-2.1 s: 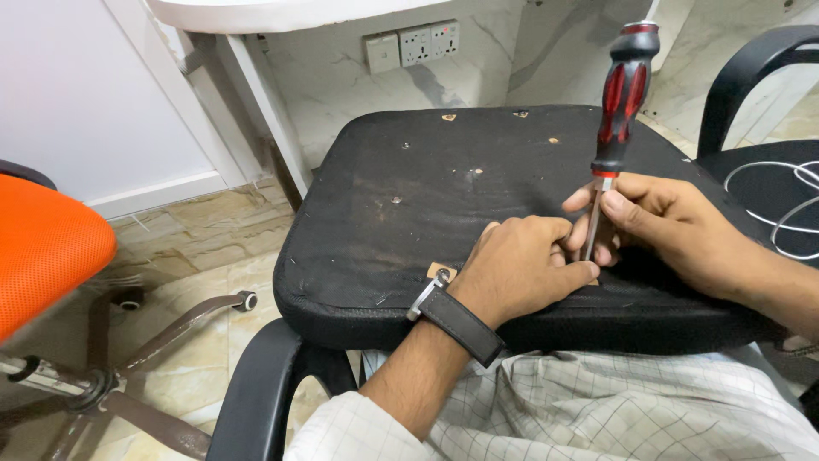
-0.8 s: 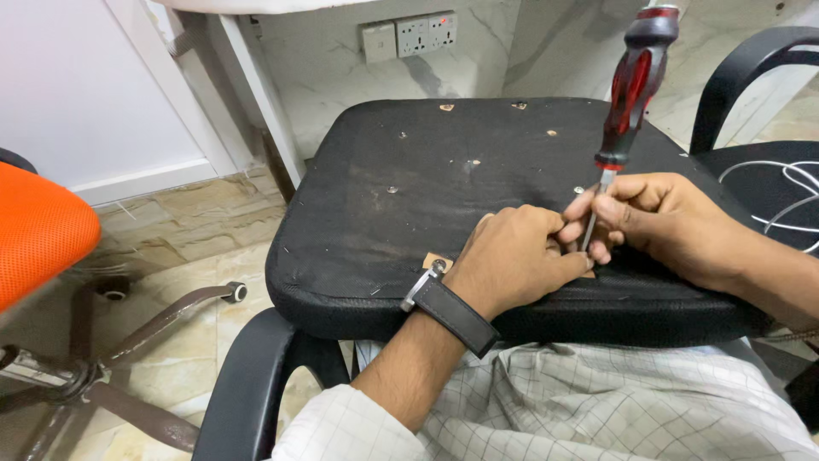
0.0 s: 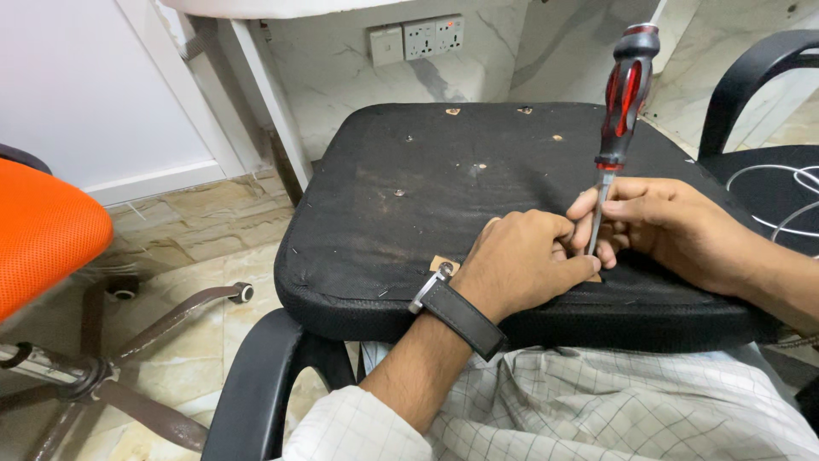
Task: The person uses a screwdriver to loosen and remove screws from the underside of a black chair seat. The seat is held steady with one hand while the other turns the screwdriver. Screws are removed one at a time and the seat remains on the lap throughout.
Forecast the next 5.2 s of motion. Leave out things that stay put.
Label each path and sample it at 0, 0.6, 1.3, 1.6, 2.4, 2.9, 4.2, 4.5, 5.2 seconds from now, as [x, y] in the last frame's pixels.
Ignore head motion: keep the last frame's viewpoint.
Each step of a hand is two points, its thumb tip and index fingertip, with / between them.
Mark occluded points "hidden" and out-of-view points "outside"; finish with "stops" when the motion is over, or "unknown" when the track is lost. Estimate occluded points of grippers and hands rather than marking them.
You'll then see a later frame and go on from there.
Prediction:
red and black screwdriver: [614, 141] [638, 142] [622, 141] [622, 143] [617, 143] [583, 131] [586, 132] [593, 136] [584, 126]
left hand: [594, 266]/[564, 263] [596, 272]/[567, 268] [596, 272]/[565, 270] [596, 269]/[569, 267] [591, 271]/[563, 264] [585, 262]/[551, 248] [578, 260]/[552, 257] [582, 259]/[555, 251] [567, 250]/[544, 255]
right hand: [609, 201]/[573, 214] [605, 209]/[588, 218] [621, 185]/[572, 210] [617, 190]/[572, 209] [614, 207]/[578, 216] [586, 192]/[557, 207] [591, 193]/[560, 204] [581, 191]/[561, 211] [581, 189]/[551, 204]

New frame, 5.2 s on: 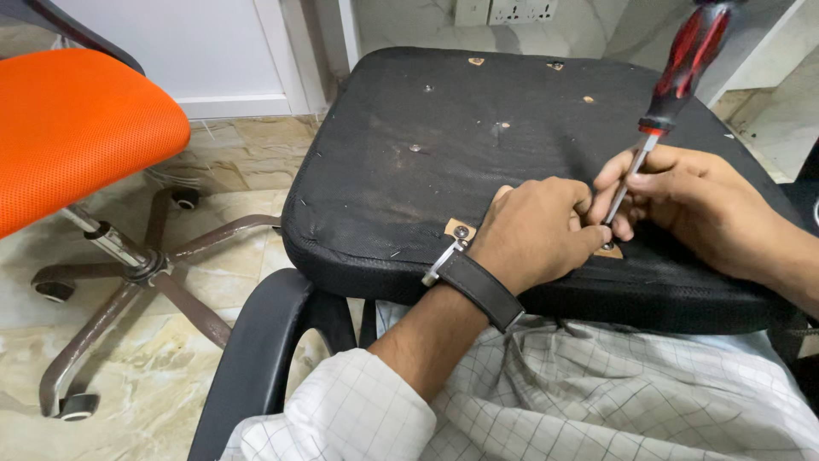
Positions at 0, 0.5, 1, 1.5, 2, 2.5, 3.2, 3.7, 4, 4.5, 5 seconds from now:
red and black screwdriver: [663, 108] [663, 108] [699, 125] [688, 123] [689, 124] [692, 122] [690, 124] [692, 123] [671, 123] [681, 122] [687, 123]
left hand: [607, 237]/[581, 238] [617, 246]/[589, 242] [618, 250]/[593, 246] [611, 249]/[586, 242] stops
right hand: [640, 176]/[602, 187] [632, 176]/[608, 192] [652, 189]/[626, 199] [655, 178]/[617, 190] [633, 191]/[619, 203] [638, 184]/[617, 211] [634, 188]/[620, 205] [630, 191]/[627, 203] [642, 181]/[614, 200] [646, 182]/[608, 193] [643, 178]/[622, 207]

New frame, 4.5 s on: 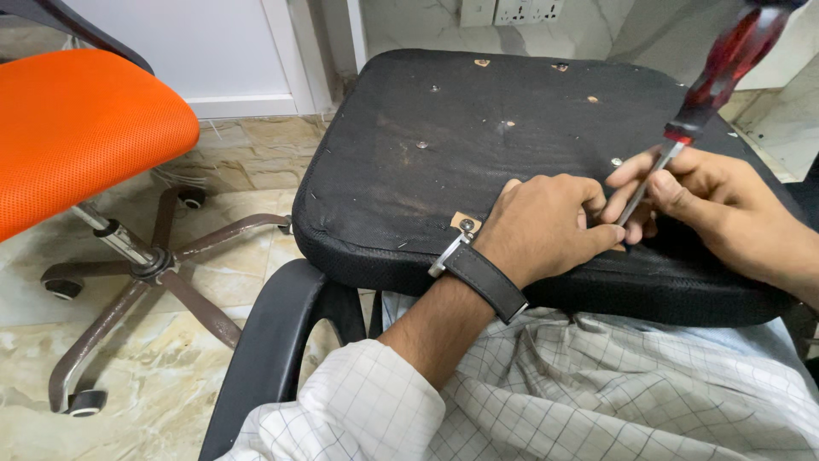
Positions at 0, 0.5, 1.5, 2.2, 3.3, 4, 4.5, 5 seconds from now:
red and black screwdriver: [691, 115] [697, 116] [685, 111] [700, 119] [709, 120] [697, 117] [712, 121] [698, 114]
right hand: [657, 177]/[618, 188] [653, 172]/[632, 202] [643, 185]/[620, 179] [655, 174]/[616, 189] [647, 183]/[633, 202] [651, 183]/[627, 197] [638, 197]/[634, 195] [649, 182]/[626, 197]

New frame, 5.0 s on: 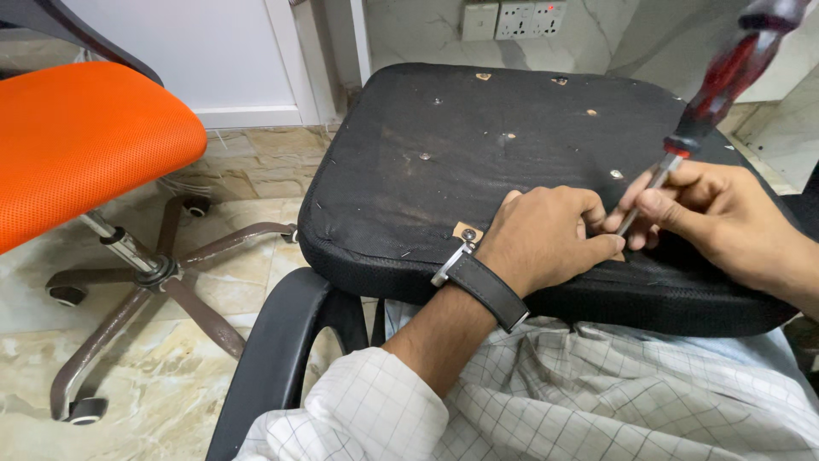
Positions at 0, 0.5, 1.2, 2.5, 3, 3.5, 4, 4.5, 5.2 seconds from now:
red and black screwdriver: [691, 128] [694, 130] [673, 128] [697, 134] [710, 136] [691, 130] [685, 131] [678, 132] [677, 124]
right hand: [644, 193]/[623, 208] [655, 185]/[608, 196] [646, 190]/[607, 202] [636, 206]/[629, 210] [637, 203]/[634, 217] [645, 198]/[623, 216] [645, 198]/[617, 217] [647, 199]/[619, 211] [649, 192]/[611, 195]

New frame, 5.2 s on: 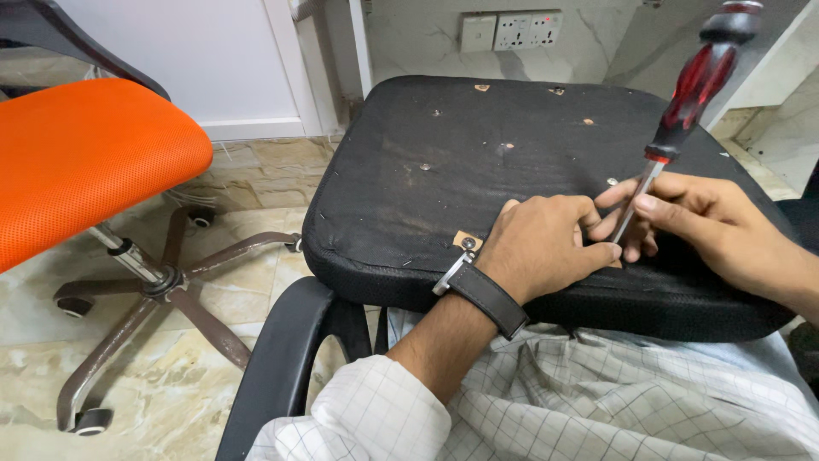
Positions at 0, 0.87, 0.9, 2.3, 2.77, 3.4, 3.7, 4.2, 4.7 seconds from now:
red and black screwdriver: [671, 134] [698, 144] [695, 142] [703, 150] [702, 146] [692, 143] [688, 143] [679, 136] [676, 139]
right hand: [644, 201]/[607, 204] [629, 215]/[621, 218] [629, 215]/[620, 218] [654, 201]/[614, 220] [634, 211]/[625, 233] [640, 200]/[615, 230] [634, 210]/[613, 232] [640, 213]/[606, 219] [638, 212]/[610, 220]

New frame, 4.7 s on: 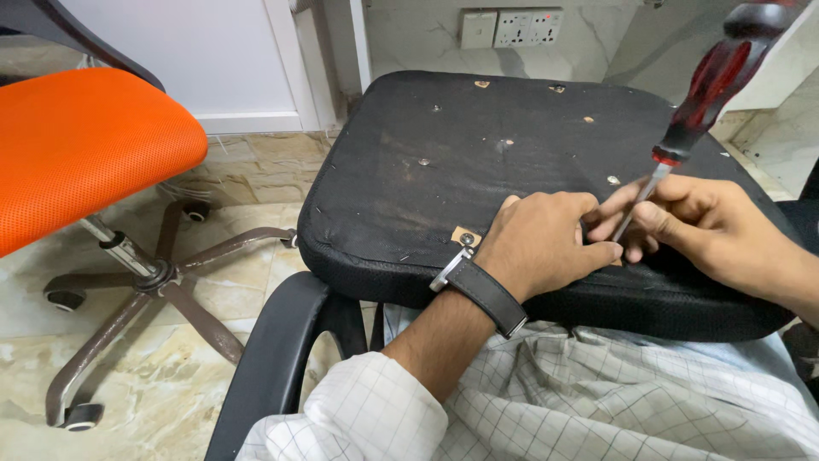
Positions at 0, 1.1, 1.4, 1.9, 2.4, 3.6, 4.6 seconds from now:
red and black screwdriver: [680, 136] [704, 140] [686, 136] [704, 140] [717, 145] [694, 138] [695, 133]
right hand: [641, 209]/[612, 218] [640, 209]/[621, 222] [645, 203]/[615, 219] [648, 188]/[608, 207] [640, 206]/[631, 223] [636, 213]/[619, 222] [646, 203]/[625, 217]

